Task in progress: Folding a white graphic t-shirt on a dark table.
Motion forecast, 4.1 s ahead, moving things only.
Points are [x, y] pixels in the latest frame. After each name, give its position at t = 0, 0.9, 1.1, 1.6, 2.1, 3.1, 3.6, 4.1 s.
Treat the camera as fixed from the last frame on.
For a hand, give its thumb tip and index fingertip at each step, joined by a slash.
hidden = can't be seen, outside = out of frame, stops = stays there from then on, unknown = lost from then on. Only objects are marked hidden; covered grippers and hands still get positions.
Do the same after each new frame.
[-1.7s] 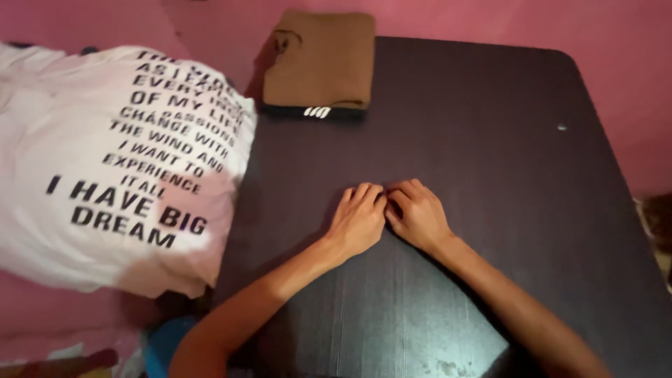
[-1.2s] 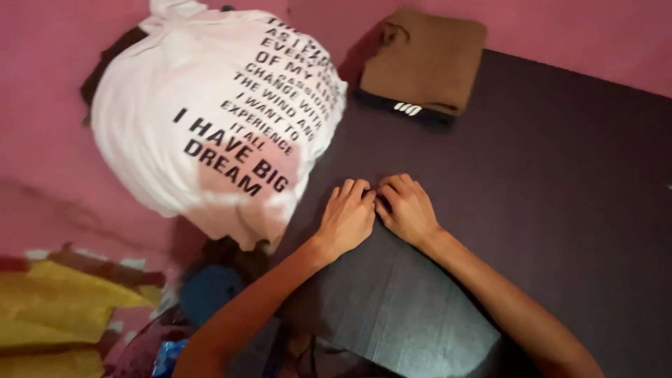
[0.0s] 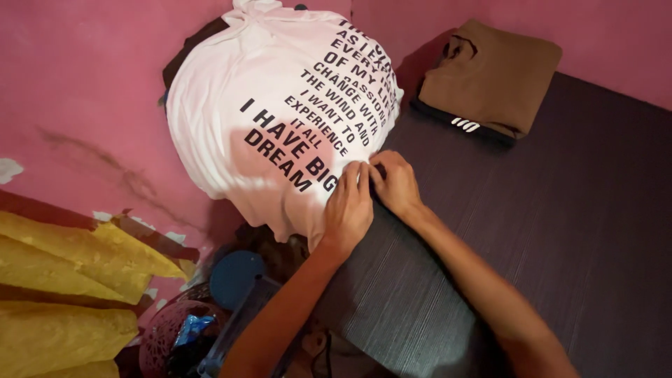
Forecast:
white graphic t-shirt: [284, 121] [298, 119] [310, 121] [373, 145] [453, 198] [510, 263] [566, 284] [597, 280]
left hand: [364, 191]/[364, 164] [369, 170]/[371, 149] [393, 177]/[389, 155] [443, 224]/[445, 214] [494, 283]/[510, 269] outside [501, 252]/[516, 223] [491, 178]/[497, 174]
right hand: [369, 169]/[370, 165] [405, 146]/[414, 145] [431, 146]/[431, 149] [468, 213]/[467, 182] [543, 240]/[545, 234] [563, 228]/[566, 222] outside [671, 256]/outside

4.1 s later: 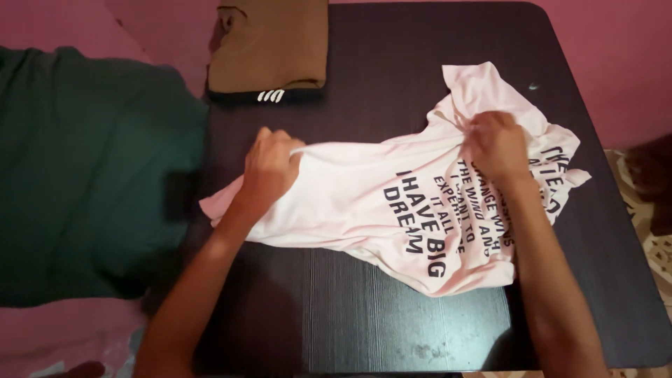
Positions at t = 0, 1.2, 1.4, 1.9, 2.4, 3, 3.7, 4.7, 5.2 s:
white graphic t-shirt: [420, 194] [410, 183] [405, 180] [404, 166] [410, 161] [414, 162] [400, 181] [406, 203] [405, 198]
left hand: [303, 151]/[303, 146] [265, 182]/[233, 187] [266, 179]/[247, 179] [270, 188]/[250, 140] [268, 157]/[273, 146] [296, 173]/[280, 161] [217, 194]/[218, 181] [327, 287]/[316, 282] [324, 209]/[311, 168]
right hand: [469, 135]/[471, 121] [422, 163]/[440, 161] [345, 243]/[364, 236] [391, 205]/[384, 202] [417, 184]/[408, 187] [406, 192]/[391, 204] [424, 200]/[430, 170] [502, 231]/[504, 216] [513, 227]/[543, 210]

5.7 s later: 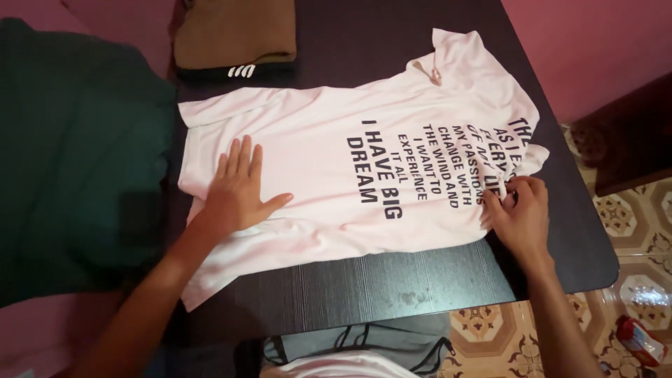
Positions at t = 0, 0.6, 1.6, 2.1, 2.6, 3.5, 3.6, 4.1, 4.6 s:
white graphic t-shirt: [373, 170] [361, 166] [346, 151] [350, 146] [347, 142] [359, 156] [361, 158] [375, 173] [375, 178]
left hand: [288, 199]/[255, 149] [419, 194]/[414, 161] [396, 130]/[399, 129] [432, 146]/[442, 123] [427, 114]/[428, 107] [488, 169]/[488, 165] [502, 192]/[506, 187] [527, 285]/[554, 259] [276, 226]/[267, 204]
right hand: [486, 197]/[506, 195] [512, 184]/[521, 167] [452, 158]/[459, 140] [448, 125]/[451, 121] [449, 109]/[450, 102] [518, 150]/[500, 145] [537, 172]/[512, 163] [543, 251]/[558, 245] [505, 204]/[509, 191]

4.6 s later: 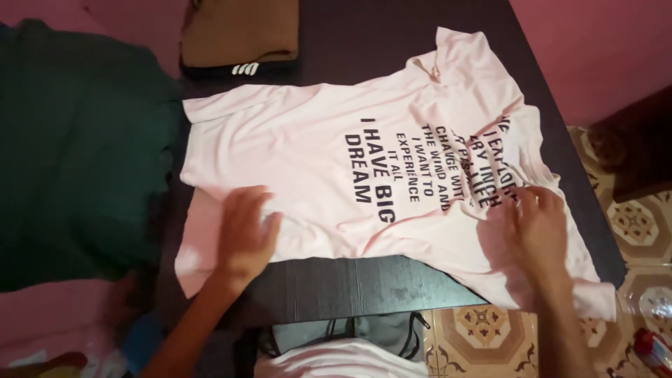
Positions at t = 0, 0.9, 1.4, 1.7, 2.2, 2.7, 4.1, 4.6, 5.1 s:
white graphic t-shirt: [378, 173] [372, 184] [363, 183] [362, 183] [359, 189] [372, 193] [381, 179] [380, 172] [382, 180]
left hand: [279, 216]/[271, 195] [229, 301]/[207, 256] [237, 276]/[210, 250] [202, 265]/[207, 254] [173, 301]/[175, 282] [211, 281]/[198, 260] [226, 101]/[232, 95] [218, 63]/[230, 55] [213, 36]/[208, 33]
right hand: [507, 202]/[512, 189] [470, 249]/[502, 218] [435, 264]/[428, 250] [438, 260]/[439, 245] [440, 302]/[430, 284] [473, 250]/[463, 243] [448, 73]/[442, 65] [507, 23]/[515, 23] [482, 33]/[505, 5]

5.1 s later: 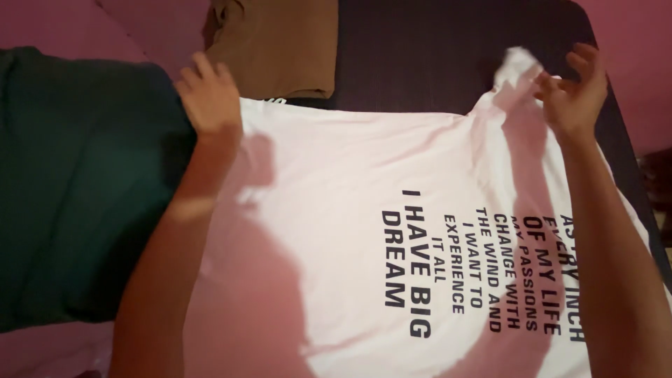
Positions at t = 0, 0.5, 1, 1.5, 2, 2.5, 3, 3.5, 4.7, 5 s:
white graphic t-shirt: [410, 252] [401, 257] [389, 262] [389, 252] [401, 250] [397, 253] [388, 247] [403, 260] [410, 242] [411, 242]
left hand: [217, 75]/[211, 71] [430, 111]/[435, 99] [502, 108]/[478, 86] [522, 75]/[508, 74] [517, 90]/[513, 92] [551, 39]/[565, 29] [532, 94]/[520, 61] [437, 138]/[447, 104] [274, 173]/[245, 140] [264, 145]/[235, 117]
right hand: [543, 79]/[578, 50] [540, 109]/[546, 104] [542, 132]/[552, 122] [548, 134]/[548, 125] [553, 130]/[560, 115] [548, 135]/[553, 124] [538, 135]/[553, 116] [542, 149]/[561, 131] [534, 180]/[550, 164] [508, 157]/[526, 137]

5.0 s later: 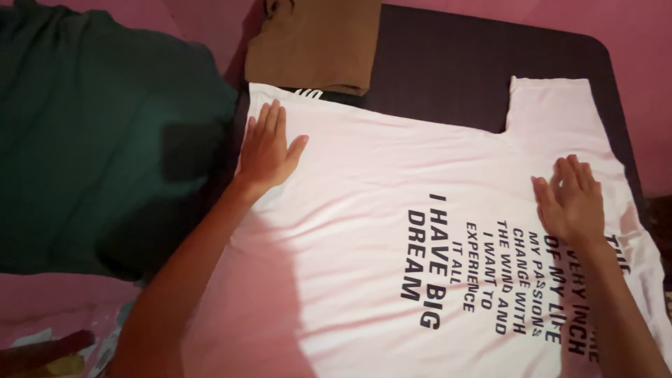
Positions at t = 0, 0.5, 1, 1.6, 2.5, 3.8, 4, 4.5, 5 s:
white graphic t-shirt: [433, 252] [435, 254] [425, 269] [427, 274] [425, 281] [431, 263] stops
left hand: [304, 140]/[281, 110] [295, 142]/[279, 120] [266, 289]/[249, 248] [261, 338]/[230, 283] [252, 309]/[215, 261] [325, 175]/[303, 136] [333, 141]/[304, 112] [321, 136]/[295, 103] [304, 129]/[274, 98]
right hand: [538, 183]/[557, 166] [549, 186]/[572, 165] [532, 296]/[541, 272] [553, 322]/[558, 286] [529, 315]/[548, 277] [498, 234]/[517, 197] [506, 183]/[535, 158] [529, 166]/[552, 147] [562, 170]/[568, 162]

